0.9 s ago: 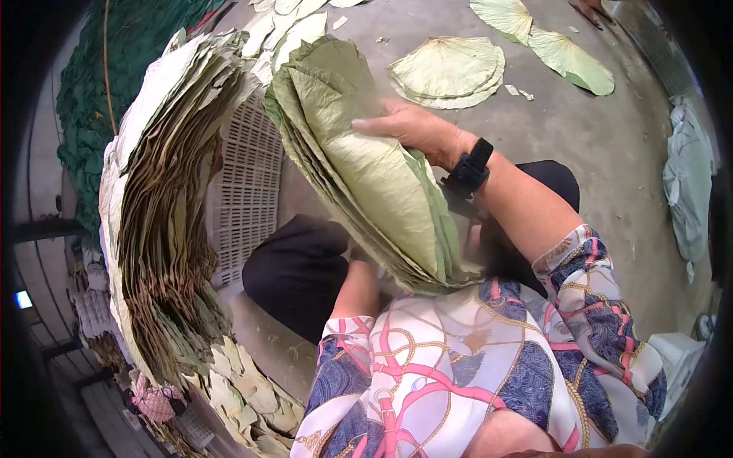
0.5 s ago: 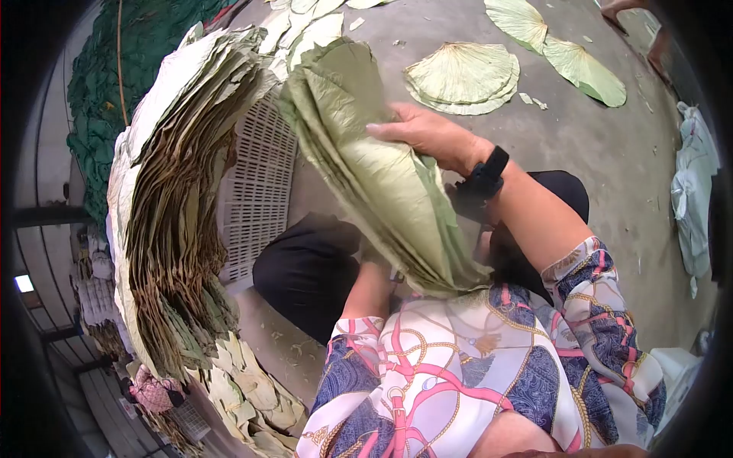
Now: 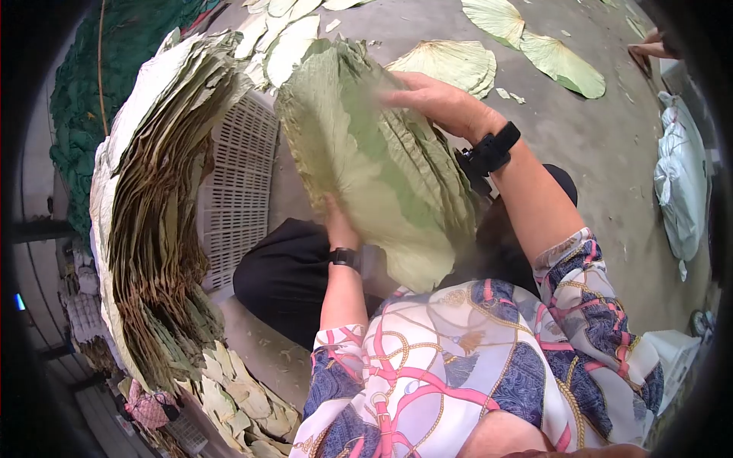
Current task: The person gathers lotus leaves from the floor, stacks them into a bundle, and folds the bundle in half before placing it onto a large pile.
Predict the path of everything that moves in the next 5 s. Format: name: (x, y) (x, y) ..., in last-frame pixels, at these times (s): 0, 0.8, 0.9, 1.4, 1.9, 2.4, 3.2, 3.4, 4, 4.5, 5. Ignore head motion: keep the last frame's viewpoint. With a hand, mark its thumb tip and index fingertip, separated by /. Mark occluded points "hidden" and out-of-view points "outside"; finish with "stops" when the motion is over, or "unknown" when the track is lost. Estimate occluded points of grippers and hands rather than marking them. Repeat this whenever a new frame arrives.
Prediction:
bundle of green lotus leaves: (376, 166) (387, 171) (385, 171) (379, 164) (379, 158) (379, 166) (380, 167) (381, 166) (388, 164) (390, 130) (377, 96)
left hand: (326, 194)/(341, 190) (339, 195)/(359, 192) (346, 195)/(368, 194) (324, 188)/(346, 184) (324, 192)/(348, 185) (344, 212)/(363, 207) (357, 201)/(368, 194) (335, 194)/(358, 188) (328, 189)/(350, 183) (294, 169)/(294, 160) (260, 174)/(219, 156)
right hand: (378, 91)/(367, 86) (377, 111)/(360, 106) (373, 114)/(355, 105) (395, 102)/(376, 81) (391, 96)/(383, 78) (377, 100)/(362, 97) (377, 113)/(367, 97) (392, 108)/(384, 86) (428, 100)/(426, 59) (505, 75)/(480, 67) (487, 153)/(468, 125)

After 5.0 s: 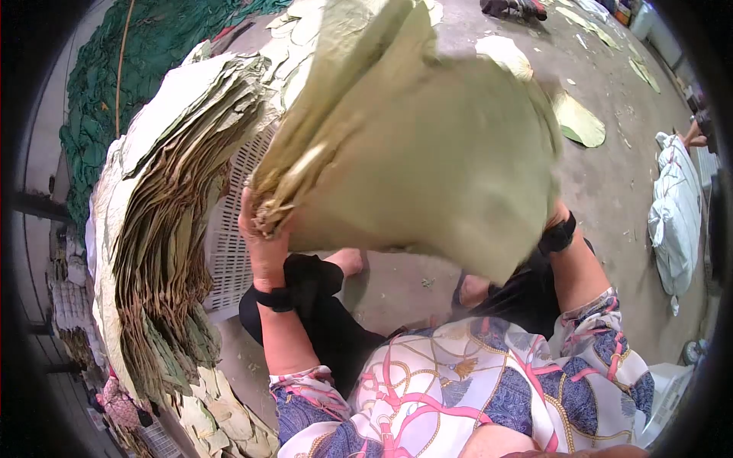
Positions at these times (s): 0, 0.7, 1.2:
bundle of green lotus leaves: (407, 149) (402, 173) (367, 210)
left hand: (284, 207)/(246, 183) (303, 217)/(281, 189) (311, 228)/(300, 211)
right hand: (499, 209)/(483, 182) (472, 190)/(445, 157) (432, 232)/(412, 228)

